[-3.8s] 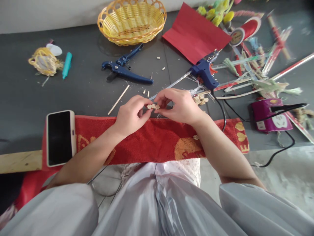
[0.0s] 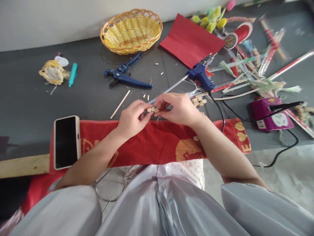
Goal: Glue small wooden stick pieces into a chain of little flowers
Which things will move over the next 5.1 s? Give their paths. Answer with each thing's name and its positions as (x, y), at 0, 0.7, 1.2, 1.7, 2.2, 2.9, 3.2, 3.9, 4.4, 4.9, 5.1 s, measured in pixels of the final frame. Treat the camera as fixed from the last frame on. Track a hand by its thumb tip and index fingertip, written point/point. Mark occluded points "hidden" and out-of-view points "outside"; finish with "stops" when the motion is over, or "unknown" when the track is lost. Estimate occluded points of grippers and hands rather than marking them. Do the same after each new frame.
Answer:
blue hot glue gun: (201, 75) (201, 75) (201, 75) (201, 75) (201, 75) (201, 75) (201, 75) (200, 72) (199, 71) (202, 67) (206, 61)
chain of wooden stick flowers: (151, 109) (151, 110) (151, 109) (149, 108) (149, 108) (150, 109) (150, 109) (150, 109) (151, 109) (148, 108) (138, 100)
small wooden stick flower: hidden hidden hidden (152, 108) (152, 108) (153, 109) (153, 109) (154, 109) (154, 109) (151, 106) (150, 114)
left hand: (150, 112)/(152, 108) (150, 112)/(152, 108) (150, 112)/(152, 108) (149, 111)/(150, 108) (149, 112)/(150, 108) (149, 112)/(151, 109) (150, 112)/(151, 110) (151, 112)/(152, 110) (151, 113)/(152, 110) (149, 110)/(150, 106) (142, 103)/(141, 98)
right hand: (156, 113)/(155, 108) (156, 113)/(155, 108) (157, 113)/(155, 108) (161, 110)/(158, 107) (161, 110)/(159, 108) (160, 110)/(158, 108) (161, 106)/(161, 104) (195, 80)/(204, 75) (194, 78)/(203, 74) (200, 77)/(210, 69) (205, 74)/(215, 61)

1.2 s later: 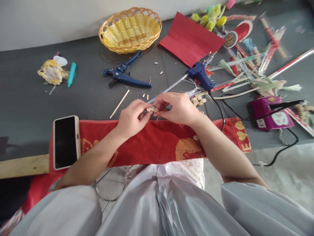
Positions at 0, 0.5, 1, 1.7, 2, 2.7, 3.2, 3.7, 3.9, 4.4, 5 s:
blue hot glue gun: (200, 74) (200, 74) (200, 74) (200, 74) (200, 74) (199, 72) (199, 70) (201, 66) (205, 60) (205, 57) (197, 61)
chain of wooden stick flowers: (150, 109) (149, 107) (149, 108) (149, 108) (149, 109) (150, 109) (150, 109) (147, 107) (138, 99) stops
small wooden stick flower: hidden (151, 107) (152, 108) (152, 108) (152, 109) (153, 109) (153, 108) (151, 106) (149, 114) stops
left hand: (149, 112)/(151, 108) (148, 111)/(150, 108) (148, 111)/(150, 108) (149, 112)/(150, 109) (149, 112)/(150, 109) (150, 112)/(151, 109) (150, 112)/(152, 110) (148, 109)/(149, 106) (142, 103)/(141, 98) stops
right hand: (157, 113)/(154, 108) (160, 110)/(157, 106) (160, 109)/(158, 107) (160, 109)/(158, 107) (161, 105)/(160, 103) (195, 79)/(204, 74) (193, 78)/(203, 73) (200, 76)/(210, 68) (204, 73)/(214, 60) (204, 71)/(207, 63) (198, 75)/(199, 70)

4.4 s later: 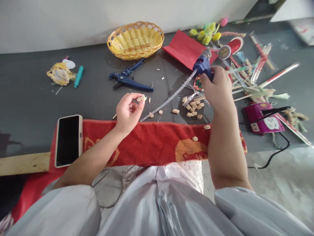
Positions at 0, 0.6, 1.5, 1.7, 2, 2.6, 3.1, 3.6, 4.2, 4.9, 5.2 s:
blue hot glue gun: (203, 66) (196, 69) (184, 73) (181, 74) (171, 82) (168, 84) (165, 86) stops
right hand: (202, 78)/(205, 71) (196, 81)/(197, 77) (181, 84)/(185, 89) (179, 84)/(181, 87) (178, 87)/(177, 96) (181, 87)/(175, 103) (176, 89)/(176, 107) stops

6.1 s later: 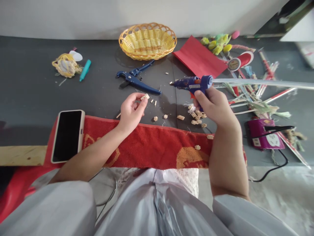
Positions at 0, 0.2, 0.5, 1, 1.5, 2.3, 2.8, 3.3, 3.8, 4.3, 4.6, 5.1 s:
blue hot glue gun: (194, 85) (206, 79) (205, 83) (194, 90) stops
chain of wooden stick flowers: (145, 97) (142, 95) (140, 93) (145, 96) (152, 103) (154, 104) (154, 105) (158, 108) stops
small wooden stick flower: (165, 117) (165, 117) (165, 117) (165, 117) (166, 116) (190, 101) (185, 105) (167, 108) (164, 109) stops
left hand: (150, 98)/(146, 98) (147, 95)/(143, 96) (145, 93)/(141, 95) (149, 98)/(146, 97) (155, 105)/(154, 104) (157, 108)/(155, 106) (157, 108)/(154, 106) (164, 113)/(157, 109) (164, 114)/(158, 111) stops
right hand: (194, 91)/(196, 103) (202, 89)/(203, 88) (204, 91)/(207, 85) (194, 95)/(198, 90) (167, 118)/(165, 115) (188, 105)/(183, 100) (181, 111)/(181, 105) (165, 113)/(165, 104) (162, 114)/(161, 105) (162, 113)/(158, 107) stops

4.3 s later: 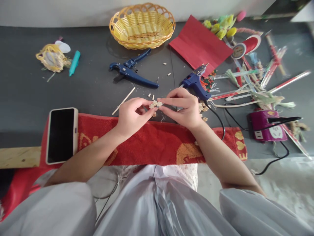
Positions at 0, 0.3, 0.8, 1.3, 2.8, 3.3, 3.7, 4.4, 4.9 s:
left hand: (158, 109)/(153, 107) (161, 108)/(153, 107) (160, 109)/(153, 108) (159, 109)/(153, 108) (156, 109)/(152, 109) (158, 107)/(153, 106) (157, 110)/(153, 109) (160, 106)/(158, 103) (161, 108)/(157, 106)
right hand: (159, 108)/(155, 102) (160, 107)/(156, 103) (160, 107)/(156, 102) (160, 107)/(155, 103) (160, 107)/(156, 104) (159, 109)/(157, 99) (157, 109)/(157, 104) (162, 109)/(159, 104) (161, 110)/(159, 107)

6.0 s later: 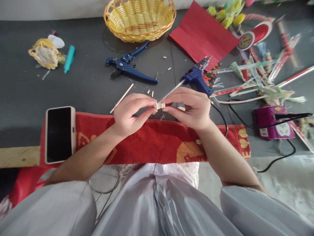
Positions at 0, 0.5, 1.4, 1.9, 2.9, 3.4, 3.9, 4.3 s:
left hand: (157, 109)/(155, 105) (155, 110)/(157, 107) (157, 104)/(158, 100) (155, 111)/(162, 97) (156, 108)/(158, 100) (156, 109)/(157, 101) (154, 108)/(157, 99) (154, 109)/(160, 100)
right hand: (162, 111)/(159, 106) (162, 112)/(158, 108) (161, 106)/(162, 102) (160, 111)/(162, 104) (161, 107)/(157, 104) (161, 110)/(161, 107) (160, 114)/(163, 103) (170, 95)/(173, 97)

